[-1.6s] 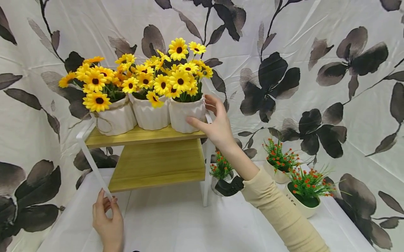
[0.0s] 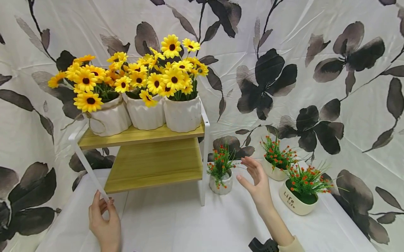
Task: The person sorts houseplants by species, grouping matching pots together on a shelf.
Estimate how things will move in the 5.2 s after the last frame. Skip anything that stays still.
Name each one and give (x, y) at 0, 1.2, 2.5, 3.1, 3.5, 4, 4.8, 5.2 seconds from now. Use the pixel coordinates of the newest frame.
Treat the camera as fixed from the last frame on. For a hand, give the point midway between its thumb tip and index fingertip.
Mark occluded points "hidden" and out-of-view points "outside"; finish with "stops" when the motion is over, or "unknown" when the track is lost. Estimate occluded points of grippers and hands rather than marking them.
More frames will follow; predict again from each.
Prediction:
ribbed white pot with orange flowers: (220, 175) (220, 176) (226, 178) (235, 185) (232, 192) (212, 204) (166, 189) (150, 181)
right hand: (235, 165) (223, 172) (225, 178) (234, 184) (231, 194) (212, 205) (165, 191) (149, 180)

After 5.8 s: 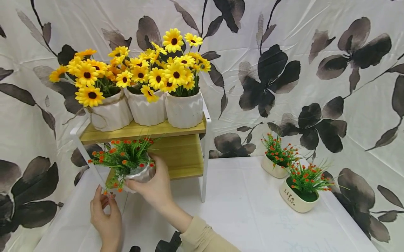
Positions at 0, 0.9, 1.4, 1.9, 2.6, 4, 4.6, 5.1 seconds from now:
ribbed white pot with orange flowers: (135, 168) (125, 163) stops
right hand: (132, 165) (123, 155) (122, 153) (119, 153) (127, 156) (208, 189) (256, 195) (289, 197)

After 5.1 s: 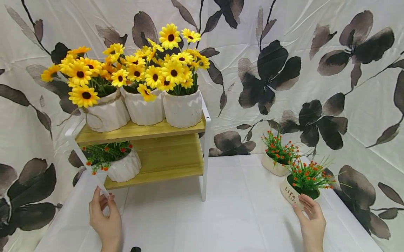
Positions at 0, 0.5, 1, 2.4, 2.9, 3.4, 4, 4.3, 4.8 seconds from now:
cream 'Life' pot with orange flowers: (302, 188) (302, 188) (302, 189) (292, 193) (276, 193) (256, 198) (221, 203) (201, 199) (171, 187)
right hand: (290, 196) (307, 194) (304, 193) (291, 197) (276, 196) (256, 201) (222, 206) (203, 202) (174, 190)

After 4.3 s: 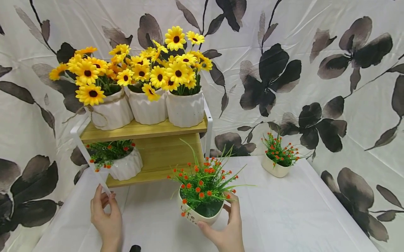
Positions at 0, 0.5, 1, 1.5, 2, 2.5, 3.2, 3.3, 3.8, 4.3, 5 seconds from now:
cream 'Life' pot with orange flowers: (203, 197) (173, 185) (165, 171) (161, 164) (158, 160) (156, 156) (156, 158) stops
right hand: (204, 201) (175, 189) (164, 173) (158, 167) (154, 161) (152, 157) (156, 156) (155, 156) (160, 165) (179, 181) (230, 185)

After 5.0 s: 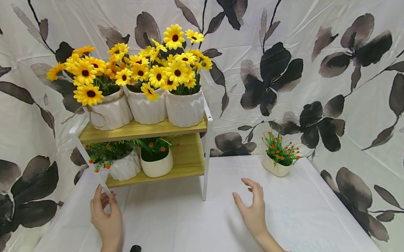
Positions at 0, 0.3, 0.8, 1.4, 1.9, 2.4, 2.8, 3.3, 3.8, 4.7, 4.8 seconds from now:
plain cream pot with orange flowers: (278, 158) (278, 158) (278, 158) (278, 158) (278, 159) (278, 160) (278, 160) (278, 162) (279, 168) (259, 178) (255, 182)
right hand: (231, 185) (252, 180) (275, 174) (283, 168) (281, 164) (280, 164) (278, 164) (278, 167) (277, 172) (257, 184) (254, 186)

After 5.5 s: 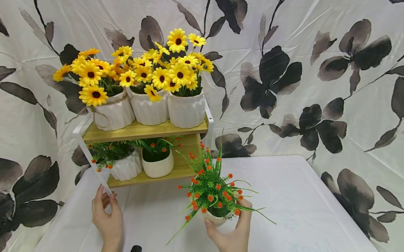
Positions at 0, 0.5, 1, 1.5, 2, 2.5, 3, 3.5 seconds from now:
plain cream pot with orange flowers: (214, 198) (194, 185) (191, 173) (189, 167) (189, 163) (189, 162) (188, 161) hidden
right hand: (213, 204) (193, 190) (188, 175) (184, 169) (183, 166) stops

